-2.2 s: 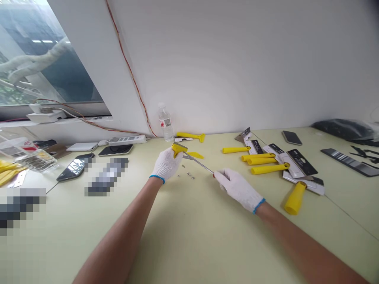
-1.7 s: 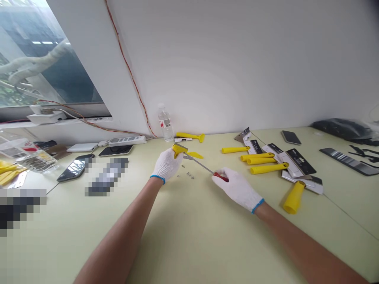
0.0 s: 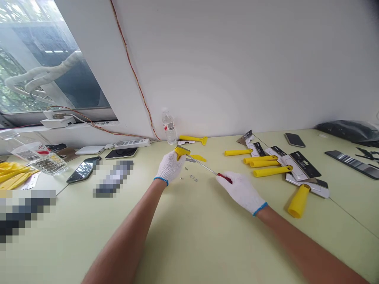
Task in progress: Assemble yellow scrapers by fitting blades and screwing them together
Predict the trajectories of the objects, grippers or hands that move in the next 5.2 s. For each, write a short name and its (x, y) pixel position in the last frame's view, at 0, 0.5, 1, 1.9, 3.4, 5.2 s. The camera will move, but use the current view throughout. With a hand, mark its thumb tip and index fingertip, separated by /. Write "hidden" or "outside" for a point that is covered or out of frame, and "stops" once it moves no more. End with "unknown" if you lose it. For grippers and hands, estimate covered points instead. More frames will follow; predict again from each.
red-handled screwdriver: (217, 174) (217, 174) (216, 174) (218, 177) (220, 177) (229, 171)
left hand: (184, 157)/(183, 160) (184, 156)/(184, 160) (187, 157)/(183, 153) (189, 156)/(185, 153) (186, 157)/(184, 162) (181, 150)/(179, 143)
right hand: (218, 176)/(225, 186) (219, 176)/(225, 183) (218, 178)/(224, 180) (216, 175)/(216, 189) (218, 175)/(223, 189) (187, 179)/(189, 177)

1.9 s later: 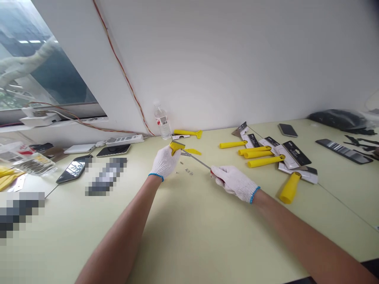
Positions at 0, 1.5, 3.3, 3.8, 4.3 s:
yellow scraper: (175, 148) (176, 149) (166, 147) (164, 144) (156, 149)
red-handled screwdriver: (210, 169) (213, 169) (221, 163) stops
left hand: (183, 150)/(179, 148) (180, 152)/(178, 157) (174, 145)/(172, 138) (167, 143)/(160, 132) (166, 142)/(162, 145)
right hand: (210, 168)/(210, 181) (212, 168)/(217, 181) (182, 173)/(184, 171) (179, 172)/(179, 171) (179, 173)/(178, 173)

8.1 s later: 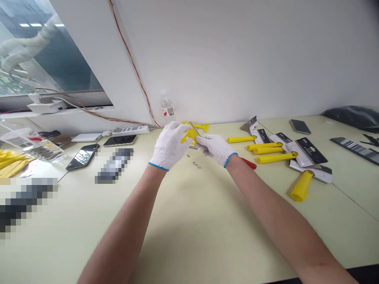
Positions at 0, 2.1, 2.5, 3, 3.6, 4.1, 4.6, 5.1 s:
yellow scraper: (185, 137) (175, 152) (174, 151) (174, 151) (174, 151) (178, 150) (185, 154) (185, 151)
left hand: (189, 138)/(190, 129) (183, 140)/(182, 141) (183, 141)/(182, 141) (183, 141)/(182, 140) (184, 140)/(182, 141) (188, 142)/(187, 141) (198, 144)/(198, 144) (197, 145)/(198, 143)

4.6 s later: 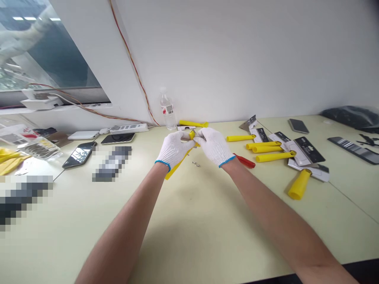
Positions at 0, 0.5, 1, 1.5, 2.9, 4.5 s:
yellow scraper: (184, 152) (184, 150) (191, 143) (193, 143) (181, 142) (189, 150)
left hand: (197, 142)/(197, 142) (196, 143)/(197, 141) (197, 144)/(196, 143) (200, 142)/(202, 139) (190, 137)/(191, 136) (195, 153)/(193, 154)
right hand: (196, 137)/(200, 141) (196, 134)/(200, 133) (196, 137)/(199, 138) (198, 135)/(200, 136) (204, 125)/(204, 136) (197, 147)/(196, 151)

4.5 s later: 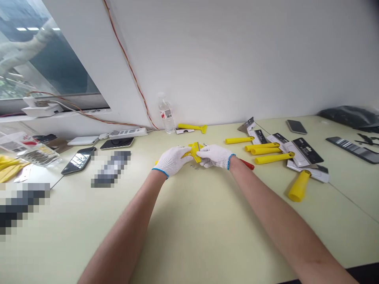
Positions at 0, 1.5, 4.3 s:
yellow scraper: (187, 154) (187, 151) (165, 153)
left hand: (193, 156)/(192, 157) (189, 153)/(189, 153) (175, 143)/(175, 145)
right hand: (195, 151)/(194, 155) (200, 149)/(206, 160) (200, 149)/(201, 152)

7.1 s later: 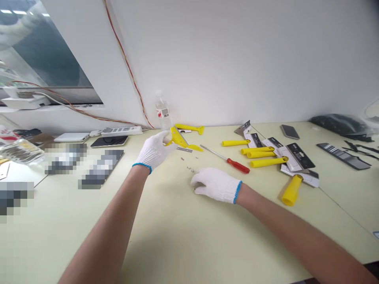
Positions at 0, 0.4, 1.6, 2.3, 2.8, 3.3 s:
yellow scraper: (171, 140) (177, 146) (191, 151) (187, 148) (179, 154) (177, 157)
left hand: (176, 146)/(171, 134) (181, 151)/(180, 150) (194, 158)/(192, 157) (189, 153)/(185, 158) (192, 153)/(198, 150) (190, 150)/(192, 149)
right hand: (197, 188)/(194, 188) (192, 185)/(194, 192) (199, 156)/(201, 156) (198, 157)/(196, 165) unknown

